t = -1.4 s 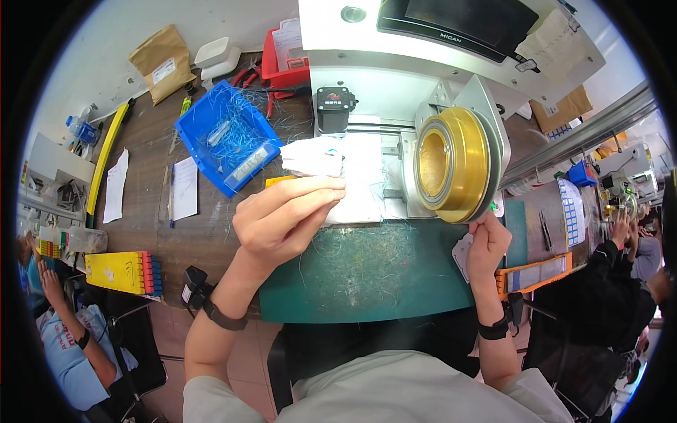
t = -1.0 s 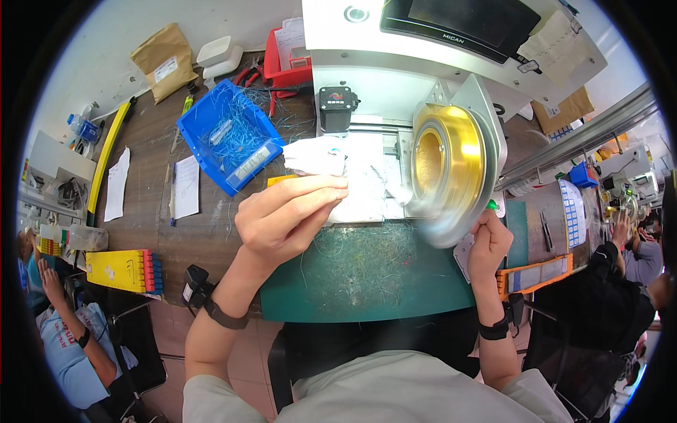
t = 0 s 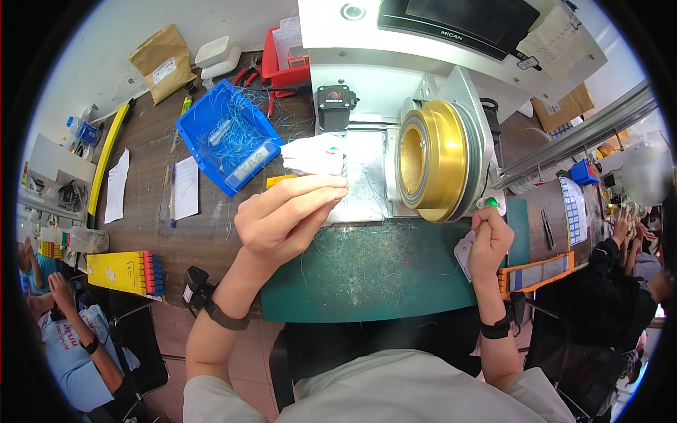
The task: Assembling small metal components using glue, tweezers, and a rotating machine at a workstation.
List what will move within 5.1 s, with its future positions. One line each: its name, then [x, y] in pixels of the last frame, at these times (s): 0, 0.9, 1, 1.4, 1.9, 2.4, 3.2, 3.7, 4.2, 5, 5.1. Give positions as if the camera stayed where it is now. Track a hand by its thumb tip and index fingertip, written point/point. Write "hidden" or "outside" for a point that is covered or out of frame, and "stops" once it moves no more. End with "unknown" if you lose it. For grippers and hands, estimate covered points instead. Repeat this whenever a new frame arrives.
small white glue bottle with needle tip: hidden hidden hidden hidden [634, 265] [483, 172] [456, 173] [444, 159] [607, 219] hidden hidden
left hand: [328, 196]/[334, 189] [333, 194]/[339, 187] [331, 195]/[338, 189] [332, 204]/[340, 194] [347, 216]/[351, 211] [347, 223]/[356, 213] [348, 225]/[355, 216] [345, 213]/[354, 207] [320, 214]/[328, 220] [326, 205]/[343, 201] [339, 213]/[352, 211]
right hand: [486, 219]/[475, 225] [588, 231]/[580, 230] [625, 206]/[622, 194] [586, 149]/[585, 141] [645, 273]/[642, 231] [503, 207]/[487, 129] [467, 183]/[468, 132] [445, 165]/[453, 128] [613, 224]/[608, 211] [573, 170]/[580, 160] [513, 226]/[518, 219]

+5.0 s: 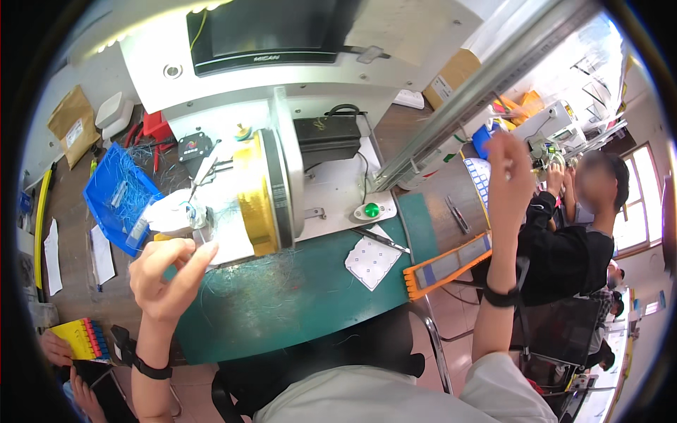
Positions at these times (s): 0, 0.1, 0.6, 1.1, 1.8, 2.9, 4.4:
white patterned tissue: [372, 258] [372, 258] [372, 258] [373, 278] [370, 294] [177, 226] [333, 291]
slim black utility knife: [381, 239] [381, 239] [360, 254] [370, 259] [325, 247] hidden [378, 238]
left hand: [202, 250]/[209, 245] [215, 255]/[220, 252] [220, 250]/[223, 243] [219, 250]/[221, 243] [217, 251]/[219, 247] [223, 262]/[221, 251] [147, 249]/[179, 239]
right hand: [471, 150]/[479, 137] [414, 224]/[419, 215] [387, 251]/[392, 234] [388, 251]/[391, 237] [446, 246]/[465, 246] [228, 190]/[228, 181] [400, 242]/[391, 230]

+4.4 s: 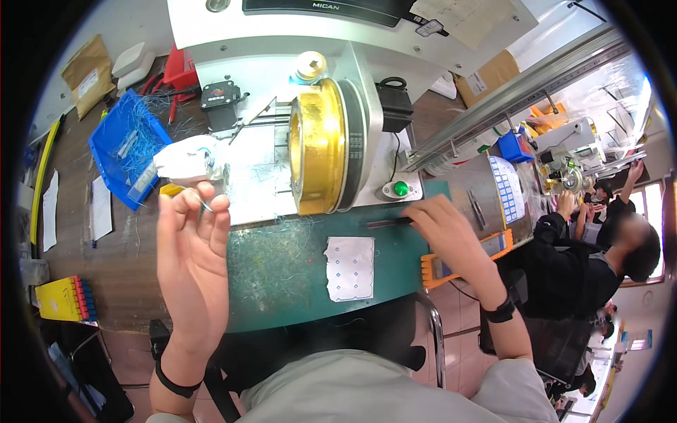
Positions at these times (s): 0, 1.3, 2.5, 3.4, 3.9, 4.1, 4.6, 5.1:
slim black utility knife: [394, 221] [344, 92] [350, 97] [434, 160] [431, 274] [420, 267] [326, 191] [325, 205]
small metal hook with thin blue line: [217, 185] [227, 155] [236, 162] hidden hidden hidden [228, 150] [224, 156]
left hand: [151, 203]/[189, 194] [228, 222]/[224, 211] [232, 225]/[226, 213] [79, 132]/[72, 106] [285, 137]/[273, 121] [241, 142]/[239, 135] [216, 144]/[200, 141] [217, 140]/[213, 139]
right hand: [418, 227]/[411, 214] [265, 127]/[250, 105] [266, 133]/[259, 123] [332, 190]/[329, 172] [335, 290]/[347, 283] [323, 282]/[330, 273] [260, 170]/[243, 143] [263, 182]/[243, 158]

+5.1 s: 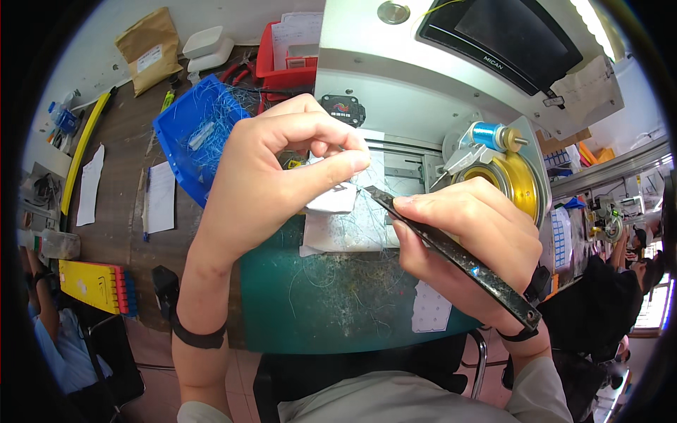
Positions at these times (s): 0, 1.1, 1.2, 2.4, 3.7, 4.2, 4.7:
slim black utility knife: [457, 255] [515, 254] stops
small metal hook with thin blue line: [358, 185] [363, 188] [356, 187] hidden [593, 184] [589, 262] [557, 362]
left hand: [350, 164]/[346, 162] [330, 114]/[348, 78] [330, 116]/[346, 80] [448, 206]/[455, 199] [611, 195]/[613, 173] [612, 310]/[615, 282] [553, 364]/[558, 363]
right hand: [404, 223]/[408, 203] [361, 223]/[363, 189] [355, 213]/[357, 183] [356, 212]/[365, 195] [559, 198]/[571, 186] [597, 293]/[613, 274] [544, 358]/[577, 365]

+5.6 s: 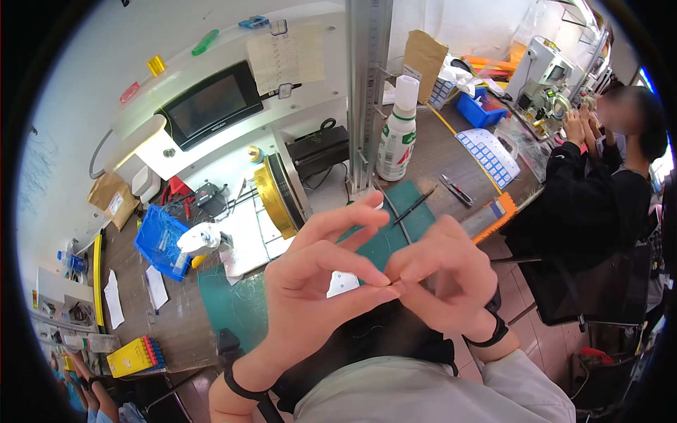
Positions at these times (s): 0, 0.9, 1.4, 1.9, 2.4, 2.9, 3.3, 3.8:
long orange notched board: [489, 220] [489, 220] [489, 220] [489, 220] [489, 220] [489, 220] [439, 233] [457, 233]
grey metal bar with blue tape: [484, 218] [484, 218] [484, 218] [484, 218] [484, 218] [451, 239] [436, 211] [445, 212]
small metal thread snips: [457, 190] [457, 190] [457, 190] [457, 190] [441, 167] [443, 162] stops
left hand: [390, 295]/[377, 273] [407, 284]/[407, 263] [444, 260]/[454, 240] [449, 267]/[458, 246] [449, 290]/[459, 264] [454, 294]/[461, 268] [453, 292]/[461, 265] [418, 287]/[423, 254]
right hand: [391, 282]/[396, 275] [562, 247]/[564, 245] [481, 247]/[482, 238] [488, 240]/[489, 230] [453, 180]/[456, 170] [478, 239]/[467, 215] [464, 214]/[453, 192] [522, 206]/[520, 197]

